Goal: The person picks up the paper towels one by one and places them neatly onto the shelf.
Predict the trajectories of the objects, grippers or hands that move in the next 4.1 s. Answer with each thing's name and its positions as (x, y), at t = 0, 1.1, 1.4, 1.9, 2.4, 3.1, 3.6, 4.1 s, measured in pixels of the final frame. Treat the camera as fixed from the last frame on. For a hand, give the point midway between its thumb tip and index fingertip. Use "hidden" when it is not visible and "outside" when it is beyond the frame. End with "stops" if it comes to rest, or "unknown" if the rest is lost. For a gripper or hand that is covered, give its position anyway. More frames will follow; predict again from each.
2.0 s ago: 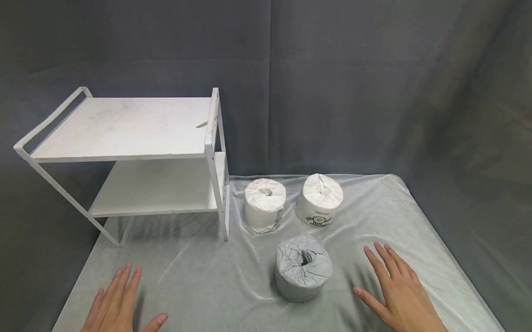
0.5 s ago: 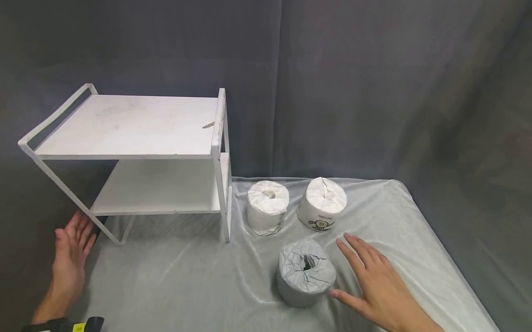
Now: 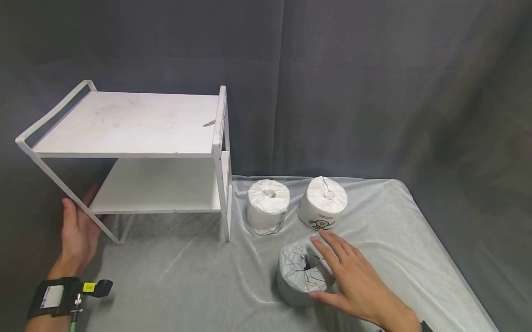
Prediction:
gray wrapped paper roll: (303, 274) (299, 273) (299, 273) (304, 267) (318, 248) (331, 215) (331, 191) (326, 171)
left hand: (95, 191) (89, 185) (84, 184) (97, 184) stops
right hand: (308, 260) (288, 266) (289, 264) (294, 257) (307, 240) (323, 207) (319, 185) (318, 162)

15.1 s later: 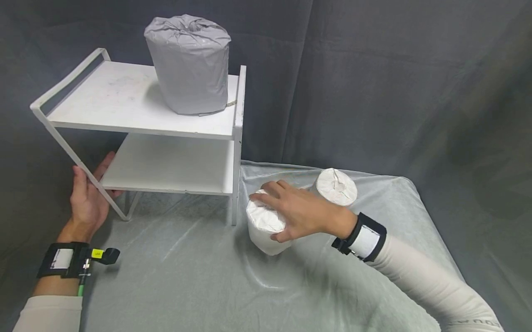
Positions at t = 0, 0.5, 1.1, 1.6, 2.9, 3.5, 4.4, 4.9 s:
white paper roll with printed text: (270, 222) (250, 241) (206, 242) (181, 213) (164, 170) (145, 160) (137, 153) (136, 152)
right hand: (264, 215) (245, 233) (203, 237) (179, 205) (160, 155) (142, 138) (129, 131) (129, 132)

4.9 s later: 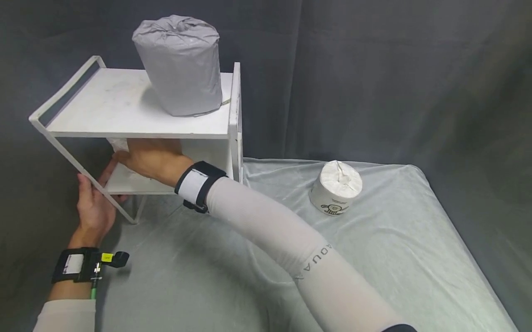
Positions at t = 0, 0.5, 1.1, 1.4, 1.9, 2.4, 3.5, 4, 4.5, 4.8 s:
right hand: (128, 138) (135, 163) (150, 209) (168, 223) (210, 224) (254, 217) (319, 162) (323, 169) (323, 179) (323, 183)

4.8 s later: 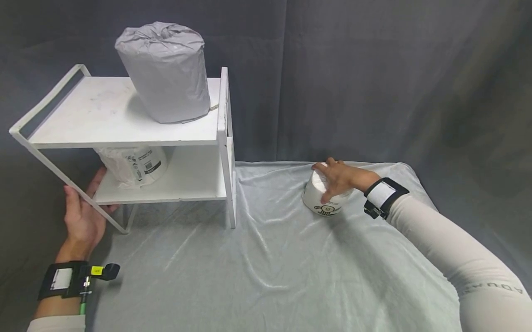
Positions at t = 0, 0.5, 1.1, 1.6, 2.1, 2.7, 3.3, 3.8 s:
white paper roll with black logo: (326, 189) (325, 190) (327, 194) (322, 202) (306, 216) (275, 239) (238, 246) (201, 233)
right hand: (315, 184) (315, 184) (317, 189) (313, 196) (298, 212) (268, 236) (232, 246) (193, 233)

